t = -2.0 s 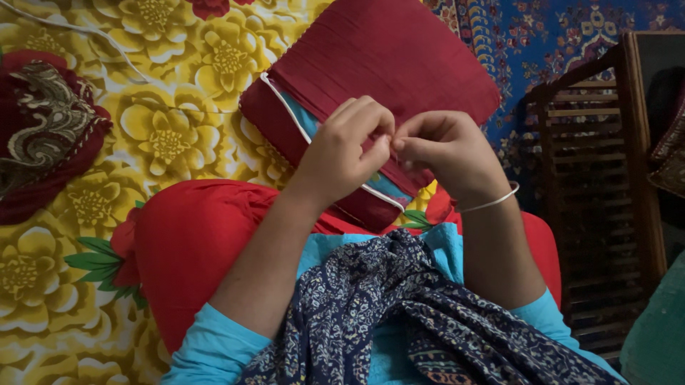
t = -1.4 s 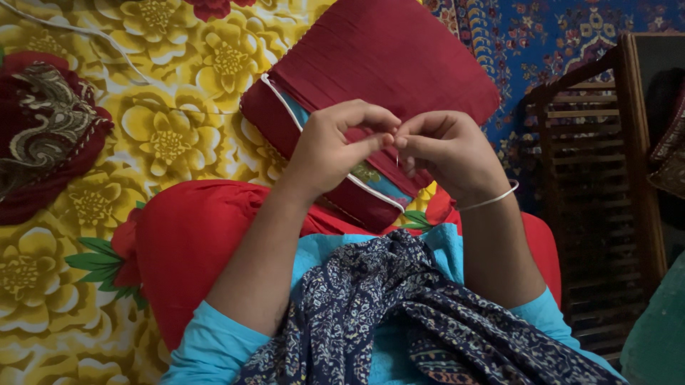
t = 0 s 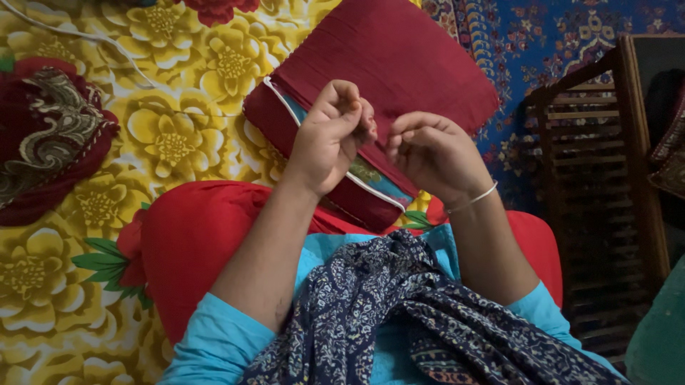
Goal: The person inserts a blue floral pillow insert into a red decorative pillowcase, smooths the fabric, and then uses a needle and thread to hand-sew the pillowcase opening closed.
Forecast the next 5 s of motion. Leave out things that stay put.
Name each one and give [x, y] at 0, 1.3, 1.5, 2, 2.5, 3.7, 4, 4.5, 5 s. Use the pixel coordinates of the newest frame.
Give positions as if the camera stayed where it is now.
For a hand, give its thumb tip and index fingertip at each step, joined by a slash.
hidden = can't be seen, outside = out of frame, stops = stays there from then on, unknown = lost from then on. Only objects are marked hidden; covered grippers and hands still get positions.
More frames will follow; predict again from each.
sewing needle with thread: [390, 145] [412, 119] [436, 104] [516, 96] [551, 108] [407, 149] [389, 166] [392, 156] [457, 123]
left hand: [357, 104]/[353, 98] [316, 166]/[316, 170] [323, 161]/[323, 162] [327, 155]/[326, 155] [326, 162]/[328, 160] [333, 170]/[337, 168] [317, 162]/[321, 162] [324, 169]/[327, 167] [336, 169]/[338, 164]
right hand: [407, 134]/[400, 126] [438, 102]/[431, 108] [463, 95]/[456, 100] [546, 92]/[540, 95] [571, 104]/[568, 109] [409, 154]/[404, 146] [388, 174]/[388, 165] [388, 171]/[393, 166] [448, 135]/[455, 135]

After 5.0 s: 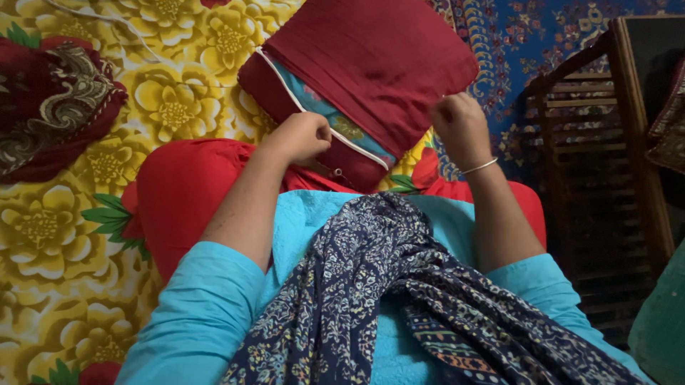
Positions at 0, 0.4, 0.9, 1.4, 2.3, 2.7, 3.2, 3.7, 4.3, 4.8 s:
sewing needle with thread: [441, 98] [453, 93] [472, 87] [474, 85] [485, 84] [493, 97] [415, 109] [372, 148] [368, 154] [394, 129]
left hand: [324, 145]/[326, 141] [354, 167]/[346, 157] [329, 169]/[332, 162] [367, 170]/[362, 163] [369, 179]/[360, 168] [357, 171]/[359, 172] [371, 158]/[366, 159] [368, 139]/[371, 145] [358, 120]/[362, 131] [358, 111]/[354, 123]
right hand: [432, 111]/[439, 111] [444, 108]/[449, 108] [460, 97]/[464, 98] [464, 93]/[468, 95] [488, 86]/[491, 89] [494, 96]/[495, 96] [414, 119]/[414, 111] [375, 154]/[372, 143] [374, 159]/[369, 132] [396, 141]/[395, 139]

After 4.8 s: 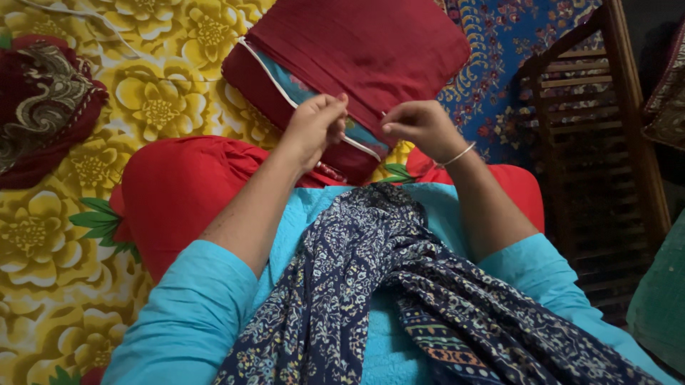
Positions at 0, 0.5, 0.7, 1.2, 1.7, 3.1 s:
sewing needle with thread: [383, 117] [384, 138] [386, 139] [392, 129] [368, 126] [384, 115]
string of red and white beads: [330, 171] [337, 173] [340, 174] [347, 175] [346, 164] [340, 143]
left hand: [344, 99]/[340, 112] [360, 165]/[353, 157] [361, 167]/[356, 160] [360, 158]/[358, 156] [360, 143]/[360, 141] [321, 114]/[320, 118]
right hand: [386, 129]/[385, 127] [390, 145]/[387, 143] [391, 147]/[388, 143] [395, 140]/[395, 125] [366, 148]/[363, 135] [386, 119]/[385, 123]

